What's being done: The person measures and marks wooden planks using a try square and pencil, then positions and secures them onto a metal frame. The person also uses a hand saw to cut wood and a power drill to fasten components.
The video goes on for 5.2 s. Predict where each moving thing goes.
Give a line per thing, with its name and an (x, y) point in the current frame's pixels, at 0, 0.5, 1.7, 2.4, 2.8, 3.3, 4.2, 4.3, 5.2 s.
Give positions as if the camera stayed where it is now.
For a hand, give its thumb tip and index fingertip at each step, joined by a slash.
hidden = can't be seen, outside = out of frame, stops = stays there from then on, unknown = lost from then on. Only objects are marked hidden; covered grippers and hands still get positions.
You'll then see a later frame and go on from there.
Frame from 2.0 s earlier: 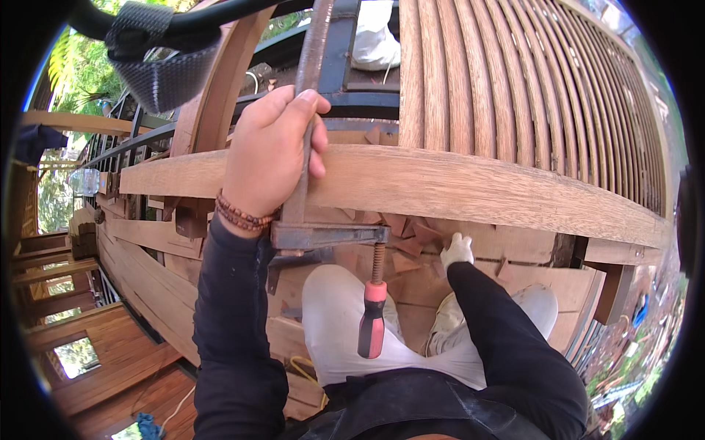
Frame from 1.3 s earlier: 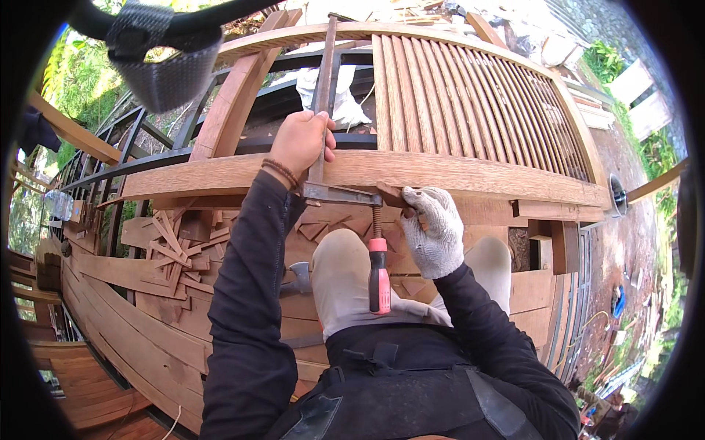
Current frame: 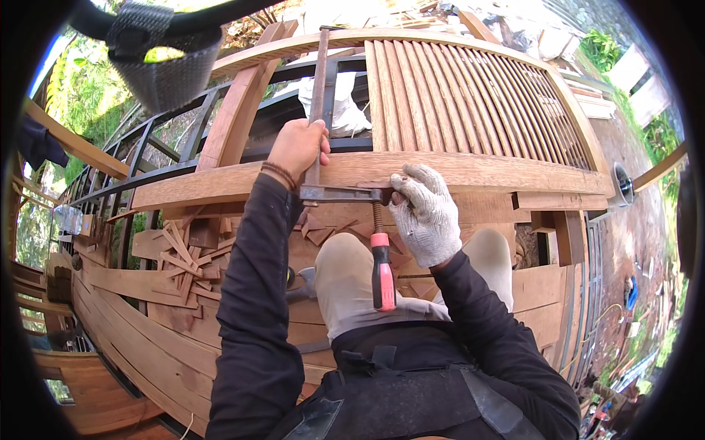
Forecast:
left hand: (322, 119)/(326, 137) (321, 120)/(323, 139) (325, 124)/(318, 140) (325, 136)/(305, 121) (327, 133)/(313, 129) (327, 121)/(313, 136) (328, 132)/(320, 137) (328, 124)/(316, 132) (329, 125)/(313, 133)
right hand: (401, 198)/(401, 177) (361, 197)/(359, 197) (373, 232)/(371, 230) (369, 256)/(374, 246) (371, 254)/(376, 244) (375, 249)/(370, 234) (368, 258)/(377, 232) (372, 258)/(379, 240) (374, 292)/(380, 277)

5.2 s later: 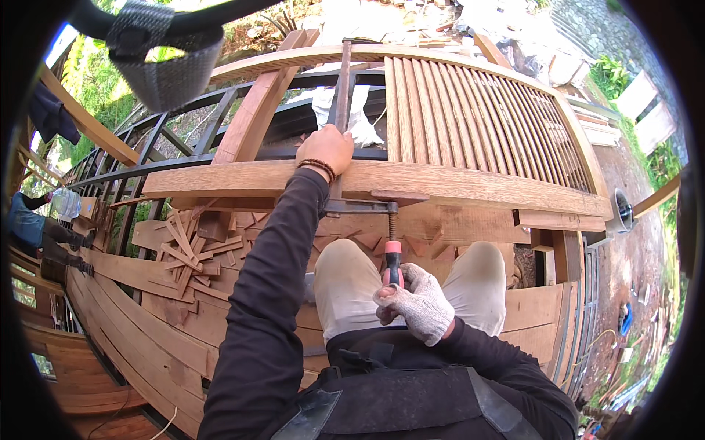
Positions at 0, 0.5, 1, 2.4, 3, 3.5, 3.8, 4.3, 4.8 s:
steel bar clamp with red and black handle: (340, 137) (339, 137) (339, 134) (340, 137) (343, 136) (337, 153) (334, 165) (339, 174) (340, 175)
right hand: (380, 293)/(385, 281) (387, 299)/(379, 292) (392, 296)/(378, 290) (382, 293)/(379, 281) (402, 277)/(387, 269) (381, 281)/(375, 274) (377, 286)/(387, 281) (374, 283)/(382, 289) (376, 280)/(389, 278)

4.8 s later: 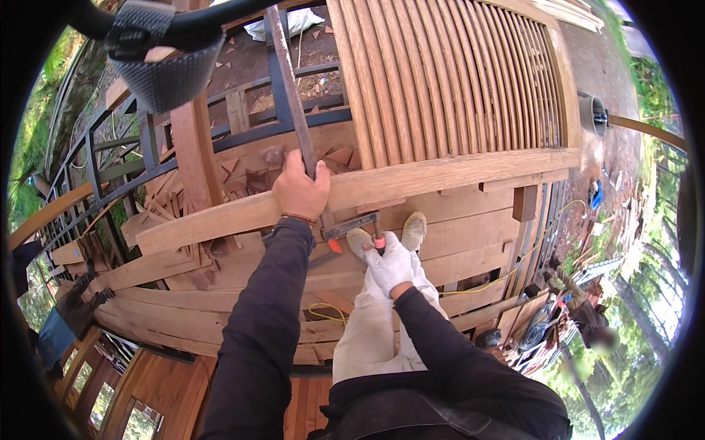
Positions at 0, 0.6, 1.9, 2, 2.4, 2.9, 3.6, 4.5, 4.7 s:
steel bar clamp with red and black handle: (307, 152) (305, 152) (305, 152) (318, 171) stops
left hand: (320, 162)/(305, 156) (319, 166)/(306, 161) (314, 174)/(280, 163) (317, 204)/(284, 194) (405, 312)/(401, 298) (422, 357)/(418, 346) (406, 405)/(403, 399) (449, 336)/(451, 332) (451, 345)/(453, 341)
right hand: (368, 247)/(377, 239) (365, 248)/(371, 244) (406, 218)/(406, 219) (444, 213)/(449, 213) (375, 230)/(382, 226) (345, 295)/(347, 289) (364, 282)/(361, 277) (419, 237)/(407, 226) (424, 258)/(423, 242)

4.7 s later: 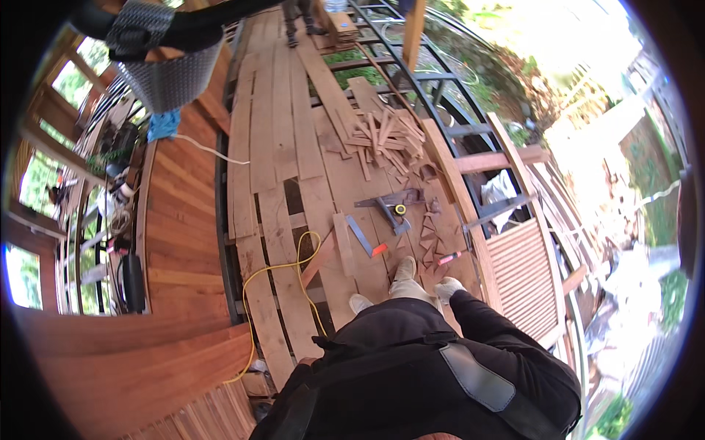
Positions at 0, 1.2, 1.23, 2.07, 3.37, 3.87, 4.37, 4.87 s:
left hand: (316, 357)/(316, 359) (324, 311)/(325, 312) (324, 314)/(324, 315) (262, 286)/(264, 289) (272, 158)/(270, 163) (284, 157)/(284, 160) (254, 168)/(255, 172) (294, 96)/(293, 98)
right hand: (433, 289)/(435, 289) (426, 244)/(426, 249) (423, 240)/(423, 245) (380, 232)/(382, 232) (367, 130)/(368, 132) (363, 94)/(362, 95) (375, 216)/(379, 227) (318, 112)/(322, 120)

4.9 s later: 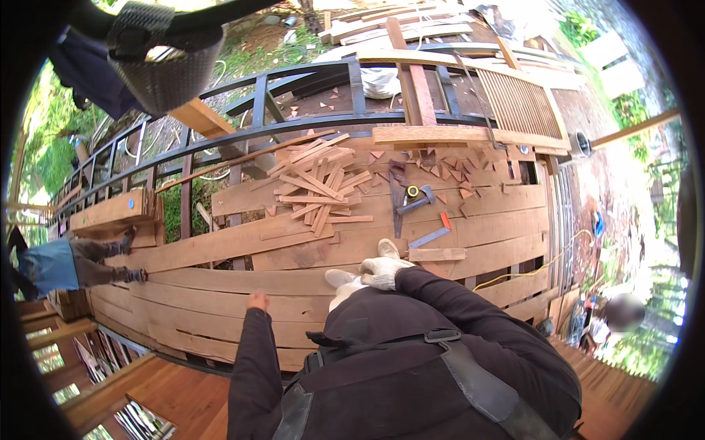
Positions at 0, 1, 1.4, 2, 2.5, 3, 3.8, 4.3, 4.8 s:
try square with orange handle: (434, 234) (434, 234) (434, 234) (434, 234) (434, 234) (434, 234) (434, 234) (451, 219) (449, 128)
left hand: (263, 294)/(264, 296) (322, 269)/(320, 273) (302, 261)/(302, 263) (298, 194)/(296, 195) (313, 129)/(310, 127) (329, 108)/(321, 110) (344, 122)/(333, 117) (346, 123)/(336, 116) (327, 105)/(329, 96)
right hand: (365, 275)/(365, 270) (425, 262)/(425, 264) (429, 268)/(428, 274) (419, 259)/(418, 266) (405, 246)/(405, 253) (410, 232)/(412, 239) (419, 236)/(421, 242) (432, 227)/(433, 227) (433, 188)/(437, 182)

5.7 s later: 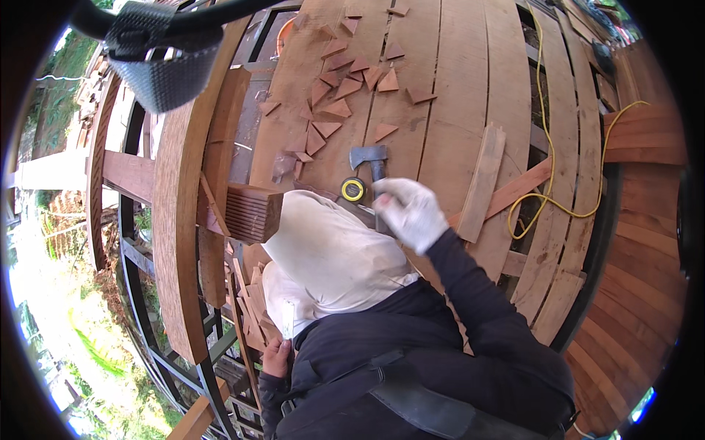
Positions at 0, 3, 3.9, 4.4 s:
try square with orange handle: (289, 321) (199, 374) outside hidden
hand saw with dark blade: (358, 211) hidden (170, 366) (163, 273)
short dark pencil: (366, 209) (366, 209) (274, 66) (232, 6)
right hand: (384, 210)/(383, 198) (404, 283)/(404, 242) (390, 160)/(395, 158) (215, 48)/(191, 25)

